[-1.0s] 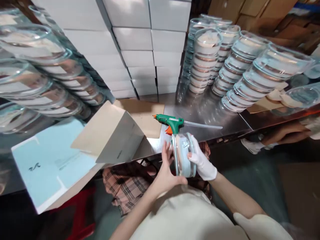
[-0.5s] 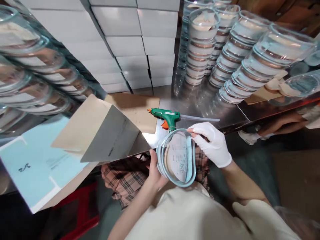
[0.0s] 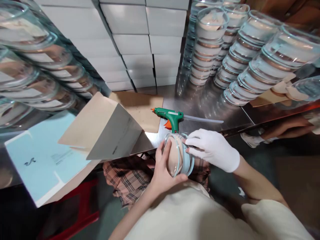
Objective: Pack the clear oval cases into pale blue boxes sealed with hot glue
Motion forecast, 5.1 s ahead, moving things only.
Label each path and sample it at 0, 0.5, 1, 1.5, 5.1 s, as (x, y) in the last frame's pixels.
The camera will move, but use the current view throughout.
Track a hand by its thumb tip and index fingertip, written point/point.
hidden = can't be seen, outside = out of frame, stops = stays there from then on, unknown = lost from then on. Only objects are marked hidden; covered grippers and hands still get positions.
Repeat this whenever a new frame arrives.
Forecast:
clear oval case with pale blue trim: (178, 155) (171, 140) (166, 125) (185, 142) (180, 153)
left hand: (187, 177)/(169, 140) (185, 160)/(169, 130) (157, 134)/(168, 118) (163, 132)/(177, 128) unknown
right hand: (185, 147)/(185, 143) (184, 139)/(190, 137) (181, 147)/(180, 150) (194, 130)/(191, 130) (195, 140)/(187, 137)

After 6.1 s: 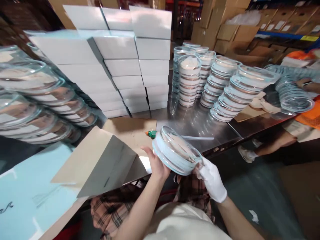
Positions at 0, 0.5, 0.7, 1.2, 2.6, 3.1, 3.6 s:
clear oval case with pale blue trim: (177, 151) (163, 144) (169, 144) (167, 145) (128, 133) (138, 163) (142, 167)
pale blue cardboard box: (99, 163) (99, 163) (99, 163) (99, 163) (109, 172) (112, 191) (134, 176)
left hand: (149, 139)/(163, 135) (145, 143)/(157, 135) (156, 146)/(166, 138) (166, 149)/(159, 143) (133, 186)/(104, 163) (120, 199)/(120, 161) (128, 199)/(132, 180)
right hand: (195, 161)/(195, 169) (209, 175)/(208, 157) (188, 158)/(186, 151) (190, 155)/(188, 153) (139, 144)/(120, 64) (113, 198)/(96, 155) (150, 173)/(153, 154)

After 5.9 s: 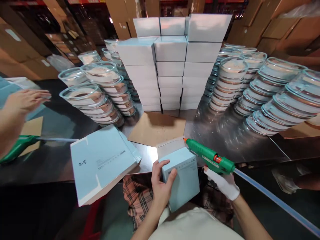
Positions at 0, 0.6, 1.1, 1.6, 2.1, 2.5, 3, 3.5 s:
pale blue cardboard box: (180, 177) (174, 179) (180, 184) (180, 181) (169, 167) (169, 120) (171, 23) (172, 26)
green hot glue gun: (192, 154) (191, 138) (189, 141) stops
left hand: (173, 169)/(168, 164) (160, 168)/(156, 164) (163, 162)/(148, 154) (165, 162)/(163, 161) (148, 148)/(147, 148) (130, 153)/(126, 139) (123, 174)/(119, 164) (85, 160)/(72, 164)

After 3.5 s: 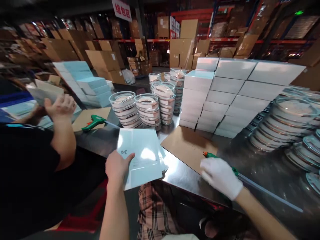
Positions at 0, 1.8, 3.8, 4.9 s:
green hot glue gun: (216, 159) (216, 159) (250, 202) (231, 171)
pale blue cardboard box: (140, 157) (203, 203) (206, 213) (207, 222)
left hand: (131, 151)/(121, 151) (186, 210)/(184, 198) (204, 195)/(198, 188) (196, 192)/(181, 174)
right hand: (203, 168)/(204, 171) (233, 233)/(216, 202) (239, 215)/(238, 213) (244, 219)/(214, 189)

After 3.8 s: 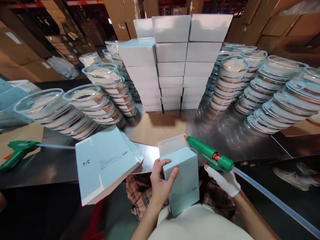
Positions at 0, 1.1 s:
green hot glue gun: (211, 155) (191, 137)
pale blue cardboard box: (181, 179) (181, 186)
left hand: (175, 167)/(170, 163) (166, 169)/(152, 158)
right hand: (205, 167)/(206, 165) (202, 173)/(182, 158)

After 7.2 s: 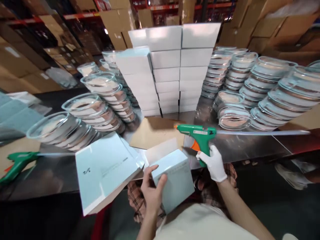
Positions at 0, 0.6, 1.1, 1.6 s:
green hot glue gun: (198, 135) (190, 173) (207, 152) hidden
pale blue cardboard box: (173, 177) (181, 177) (177, 176) (170, 180)
left hand: (164, 175)/(158, 169) (178, 169)/(171, 163) (171, 172)/(164, 166) (157, 174)/(151, 169)
right hand: (199, 150)/(202, 149) (190, 179)/(194, 180) (202, 163)/(205, 165) unknown

